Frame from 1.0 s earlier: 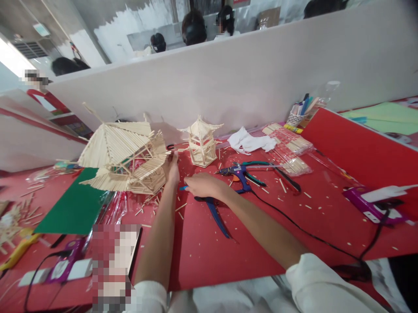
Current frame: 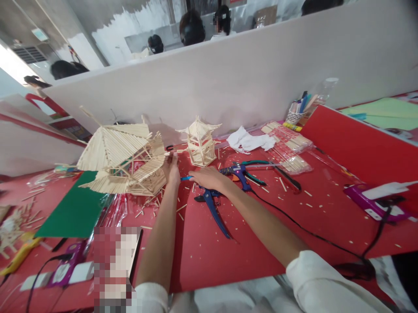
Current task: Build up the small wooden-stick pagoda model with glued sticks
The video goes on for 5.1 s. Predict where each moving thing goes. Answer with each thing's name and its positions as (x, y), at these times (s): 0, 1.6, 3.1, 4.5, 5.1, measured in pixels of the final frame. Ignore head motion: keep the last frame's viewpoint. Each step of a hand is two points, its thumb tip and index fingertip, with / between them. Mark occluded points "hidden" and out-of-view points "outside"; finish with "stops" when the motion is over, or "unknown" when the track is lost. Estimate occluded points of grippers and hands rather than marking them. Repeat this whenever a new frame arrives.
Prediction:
light blue pen: (187, 178) (185, 161) (187, 159) (187, 159) (196, 159)
right hand: (192, 179)/(193, 178) (185, 166)/(184, 166) (187, 162)/(181, 154) (187, 162)/(180, 154) (196, 162)/(188, 155)

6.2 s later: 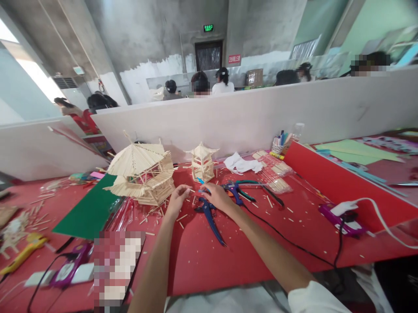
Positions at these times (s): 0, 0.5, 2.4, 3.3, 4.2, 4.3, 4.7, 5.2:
light blue pen: (203, 183) (213, 185) hidden (175, 226) (175, 226) (175, 226) hidden hidden
dark blue cutting pliers: (210, 217) (210, 217) (210, 217) (215, 228) (208, 199) (209, 194) (206, 199) (205, 199)

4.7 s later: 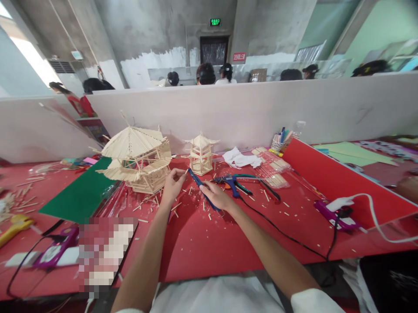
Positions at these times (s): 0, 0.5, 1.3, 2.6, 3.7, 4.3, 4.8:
dark blue cutting pliers: (203, 188) (202, 187) (198, 184) (198, 190) (199, 208) stops
thin wooden stick: (186, 172) (187, 175) (188, 177) (185, 175) (197, 181) (197, 182) (191, 179)
left hand: (187, 174)/(185, 174) (188, 176)/(188, 177) (188, 180)/(189, 178) (185, 175)/(187, 171) (197, 181)/(196, 181) (200, 184)/(198, 184) (190, 174)/(191, 184)
right hand: (200, 186)/(198, 189) (199, 186)/(197, 189) (199, 187)/(199, 192) (197, 191)/(200, 194) (201, 183)/(199, 181) stops

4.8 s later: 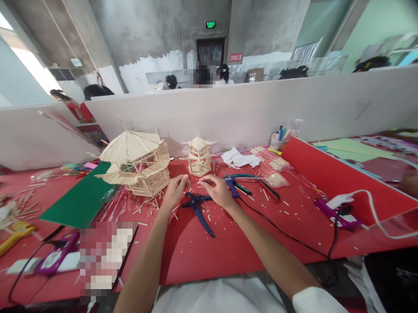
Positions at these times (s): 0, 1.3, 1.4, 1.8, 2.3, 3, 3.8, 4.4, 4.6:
thin wooden stick: (189, 181) (200, 182) (201, 182) (200, 182) (202, 183) (202, 182) (202, 184) (195, 185) (193, 187)
left hand: (188, 176)/(190, 185) (202, 185)/(202, 183) (202, 186)/(202, 184) (202, 185)/(202, 183) (204, 187)/(205, 182) (203, 187)/(206, 181) (202, 189)/(204, 183) (196, 187)/(199, 183) (194, 189)/(198, 186)
right hand: (201, 182)/(200, 183) (205, 183)/(203, 182) (205, 184)/(203, 183) (206, 184)/(203, 181) (205, 185)/(204, 180) (206, 184)/(205, 180) stops

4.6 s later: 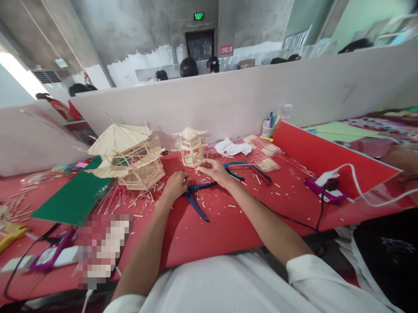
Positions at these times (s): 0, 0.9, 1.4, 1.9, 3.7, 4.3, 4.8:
thin wooden stick: (186, 177) (188, 166) (172, 155) (169, 154) hidden (171, 151) (169, 151)
left hand: (187, 180)/(191, 176) (189, 168)/(188, 168) (173, 155)/(169, 155) (169, 152)/(169, 152) unknown

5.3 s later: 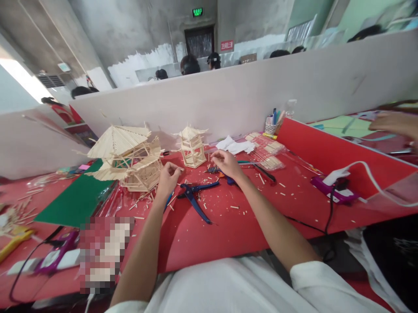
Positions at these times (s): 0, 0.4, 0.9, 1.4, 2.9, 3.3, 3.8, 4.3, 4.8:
dark blue cutting pliers: (195, 199) (193, 198) (192, 171) (191, 174) (193, 177) stops
left hand: (180, 168)/(179, 170) (178, 170)/(176, 169) (177, 166)/(177, 167) (183, 170)/(181, 177) (183, 174)/(180, 180) stops
right hand: (211, 160)/(211, 160) (190, 210)/(193, 188) (195, 174)/(193, 174) (193, 177)/(194, 181) (195, 180)/(197, 182) (194, 179)/(197, 181) (194, 179)/(197, 183) stops

